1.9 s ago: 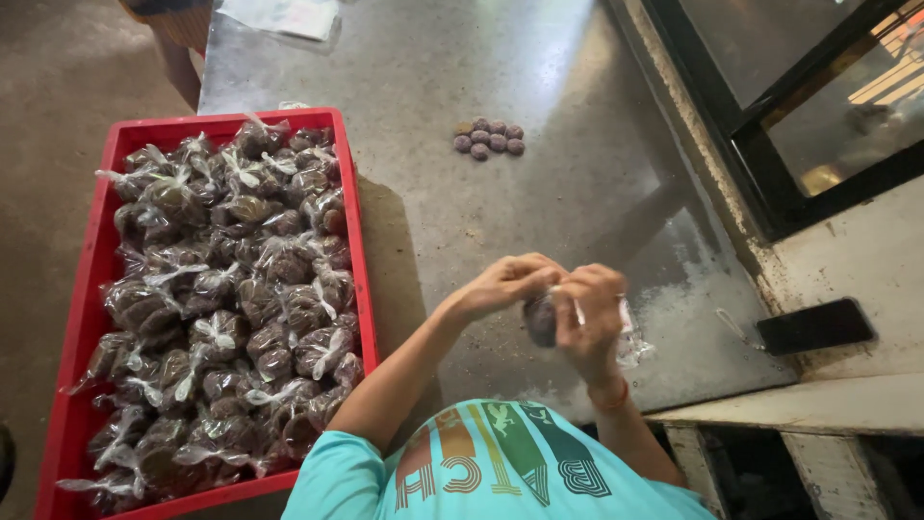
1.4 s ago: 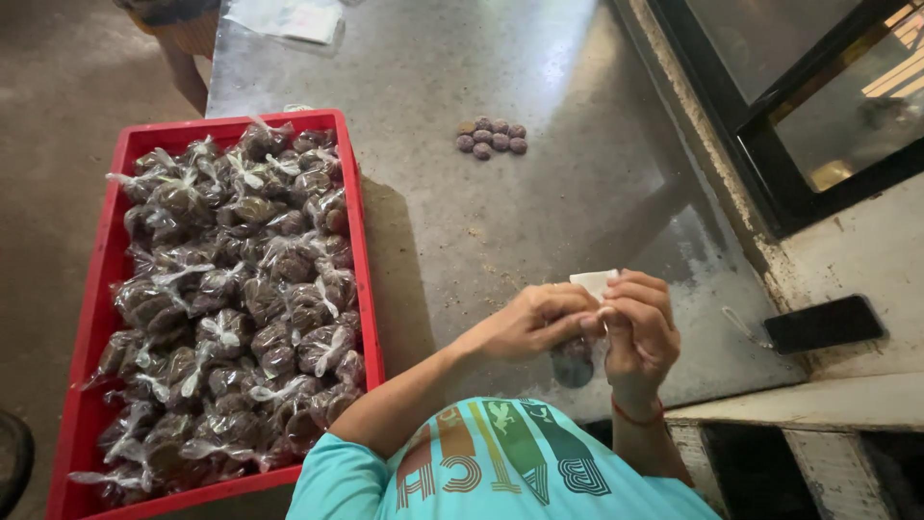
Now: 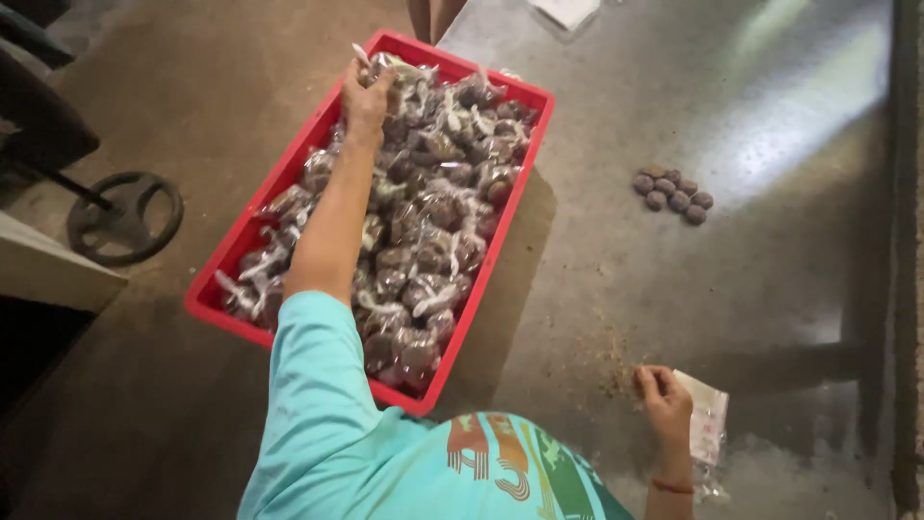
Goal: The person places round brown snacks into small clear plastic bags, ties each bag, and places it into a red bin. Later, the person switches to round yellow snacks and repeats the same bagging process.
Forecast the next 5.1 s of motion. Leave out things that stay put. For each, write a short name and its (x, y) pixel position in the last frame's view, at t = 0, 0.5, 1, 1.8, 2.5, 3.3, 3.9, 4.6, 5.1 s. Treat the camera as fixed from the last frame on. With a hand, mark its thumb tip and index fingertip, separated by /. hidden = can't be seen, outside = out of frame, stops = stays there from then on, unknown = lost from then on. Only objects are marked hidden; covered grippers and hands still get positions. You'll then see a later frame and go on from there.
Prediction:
tied clear bag of brown snacks: (380, 71) (383, 67) (385, 84) (373, 108) (390, 102) (345, 108) (354, 118) (354, 118) hidden
tied clear bag of brown snacks: hidden hidden hidden hidden hidden hidden hidden (460, 81) (319, 101)
left hand: (391, 68)/(372, 54) (414, 87)/(397, 49) (416, 75)/(407, 48) (422, 106)/(410, 84) (407, 124)/(397, 98) (381, 99)/(361, 58) (397, 97)/(393, 58) (458, 75)/(453, 65) (320, 105)/(309, 78)
right hand: (645, 370)/(639, 373) (650, 338)/(651, 340) (640, 336)/(639, 339) (635, 331)/(636, 331) (637, 337)/(640, 336) (635, 336)/(638, 335) (632, 338)/(634, 335) (625, 329)/(628, 327) (630, 318)/(634, 316)

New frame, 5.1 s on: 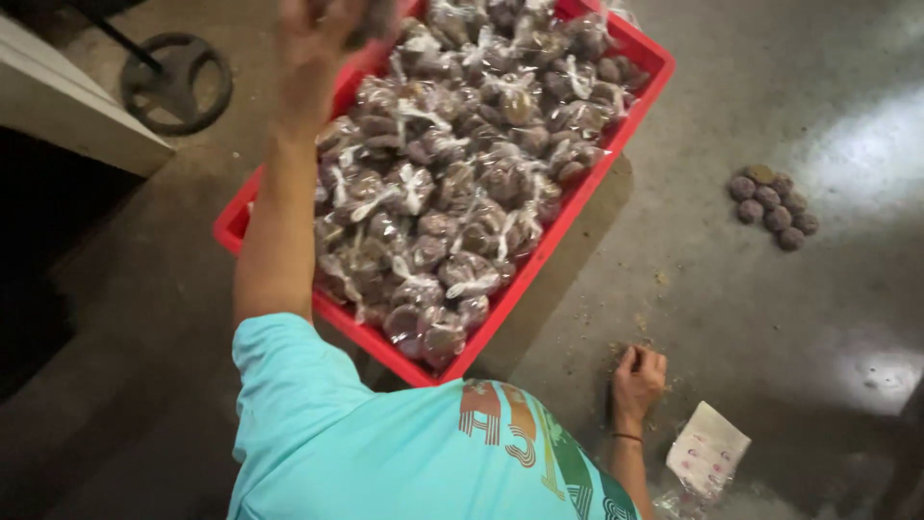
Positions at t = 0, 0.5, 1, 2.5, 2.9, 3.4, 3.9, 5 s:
tied clear bag of brown snacks: (370, 19) (580, 277) (577, 321) hidden hidden hidden hidden hidden
white packet of plastic bags: (707, 451) (707, 451) (707, 451) (707, 451) (707, 451) (667, 378) (657, 399) (715, 485)
left hand: (370, 24)/outside (553, 230)/(564, 196) (375, 104)/(358, 98) (397, 103)/(389, 58) (480, 259)/(496, 217) (617, 305)/(645, 274) (607, 321)/(618, 305) (678, 366)/(689, 348)
right hand: (632, 349)/(637, 348) (589, 291)/(581, 264) (583, 319)/(588, 308) (577, 339)/(571, 339) (623, 387)/(618, 385) (654, 383)/(663, 385) (656, 372)/(662, 372) (730, 373)/(729, 369)

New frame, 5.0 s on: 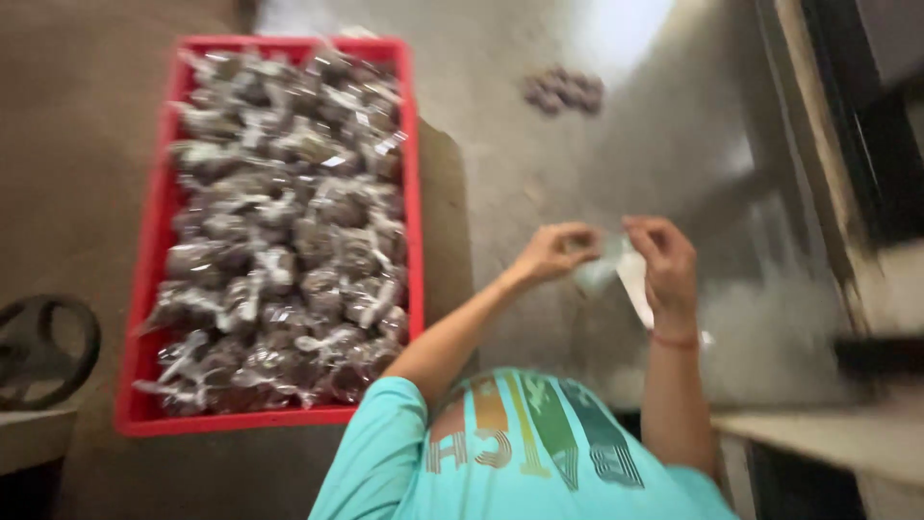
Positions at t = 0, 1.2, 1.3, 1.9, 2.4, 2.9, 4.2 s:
small clear plastic snack bag: (601, 272) (588, 276) (603, 273) (590, 303) (584, 264) (597, 281) (574, 251)
left hand: (599, 256)/(599, 234) (599, 220)/(616, 239) (619, 233)/(617, 257) (602, 267)/(600, 266) (591, 230)/(579, 230) (623, 238)/(622, 255) (555, 241)/(567, 239)
right hand: (636, 234)/(633, 232) (608, 233)/(610, 239) (624, 237)/(624, 253) (615, 257)/(610, 272) (605, 273)/(608, 274) (625, 251)/(626, 252) (593, 229)/(595, 227)

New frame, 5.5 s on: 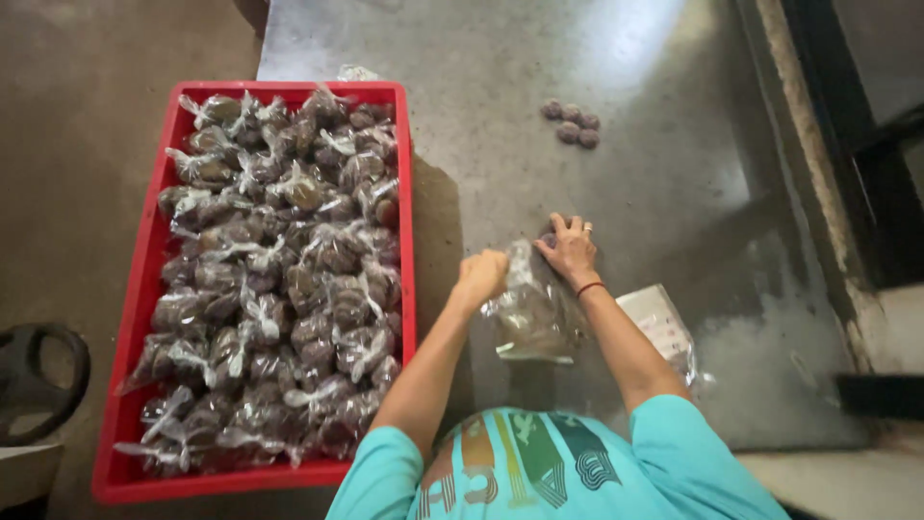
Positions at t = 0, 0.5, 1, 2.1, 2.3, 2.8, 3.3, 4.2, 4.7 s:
small clear plastic snack bag: (521, 286) (473, 273) (478, 310) (460, 294) (475, 306) (475, 298) (505, 269) (612, 396) (567, 360)
handful of round brown snacks: (552, 238) (546, 312) (487, 333) (445, 403) (455, 433) (465, 424) (497, 434) outside (585, 486)
left hand: (493, 280)/(499, 276) (451, 278)/(453, 279) (469, 297)/(472, 264) (450, 295)/(431, 256) (452, 301)/(445, 282) (459, 305)/(455, 301) (494, 306)/(493, 296) (587, 380)/(595, 374) (568, 342)/(561, 340)
right hand: (539, 246)/(552, 221) (566, 251)/(549, 248) (503, 260)/(483, 269) (483, 289)/(477, 288) (495, 284)/(493, 291) (497, 289)/(499, 297) (549, 301)/(548, 304) (633, 385)/(625, 377) (575, 383)/(574, 372)

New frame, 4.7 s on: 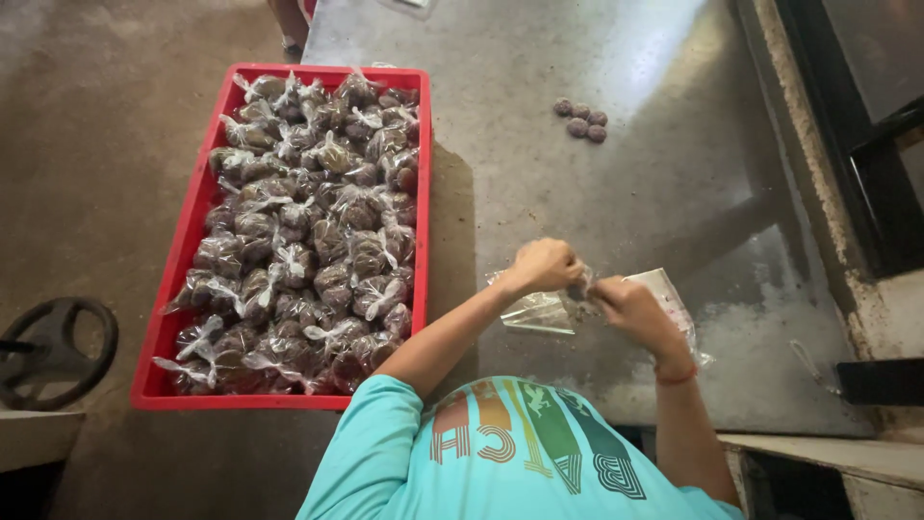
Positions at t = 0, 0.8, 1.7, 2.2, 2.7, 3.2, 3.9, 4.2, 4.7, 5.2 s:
small clear plastic snack bag: (580, 283) (615, 301) (609, 273) (604, 254) (522, 246) (124, 179) (150, 163) (162, 160) (196, 165) (229, 169)
flat empty clear plastic bags: (536, 311) (536, 311) (536, 311) (536, 311) (536, 311) (536, 311) (536, 311) (536, 311) (536, 311) (528, 267)
handful of round brown snacks: (580, 287) (612, 305) (609, 276) (602, 258) (520, 251) (128, 180) (150, 164) (162, 161) (196, 166) (230, 171)
left hand: (579, 267)/(573, 270) (619, 280)/(633, 267) (630, 243)/(628, 248) (618, 233)/(617, 230) (546, 232)/(558, 217) (208, 159)/(166, 142) (232, 175)/(195, 161) (233, 175)/(199, 160) (246, 225)/(209, 203) (514, 247)/(511, 233)
right hand: (589, 299)/(587, 290) (640, 269)/(631, 268) (631, 257)/(632, 245) (638, 242)/(640, 246) (591, 235)/(587, 232) (589, 267)/(585, 266) (570, 277)/(567, 277) (571, 276)/(568, 276) (610, 258)/(609, 262) (570, 279)/(573, 279)

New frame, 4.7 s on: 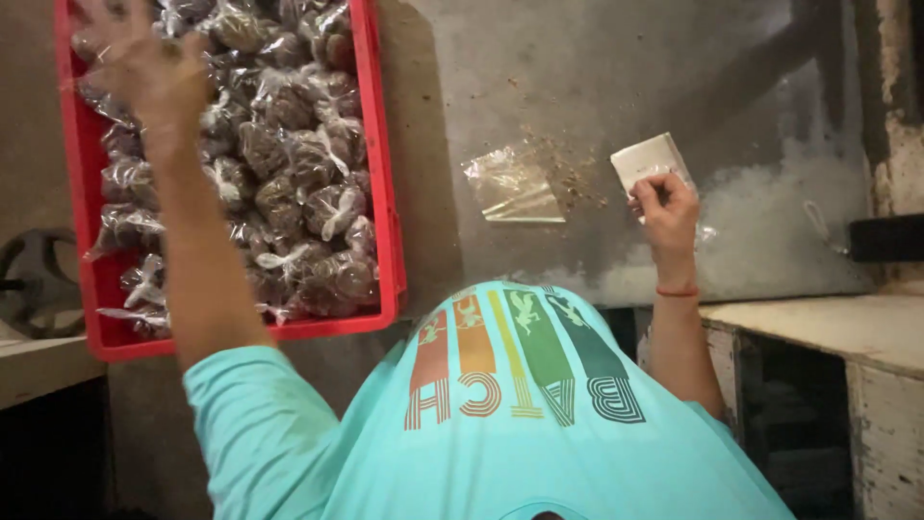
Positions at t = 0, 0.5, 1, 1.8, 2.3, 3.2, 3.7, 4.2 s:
flat empty clear plastic bags: (514, 188) (539, 173) (551, 177) (550, 218) stops
small clear plastic snack bag: hidden hidden (558, 163) (590, 223) (602, 224) (608, 180) (605, 193) (610, 200)
left hand: (199, 46)/(147, 3) (531, 141)/(532, 122) (565, 135)/(565, 137) (604, 196)/(608, 193) (598, 198)/(596, 198) (620, 179)/(611, 187) (604, 184)/(611, 172) (586, 202)/(610, 198)
right hand: (640, 182)/(638, 186) (585, 194)/(588, 194) (600, 209)/(602, 208) (620, 220)/(610, 216) (631, 226)/(618, 228) (622, 189)/(621, 188) (623, 199)/(627, 202) (620, 197)/(629, 200)

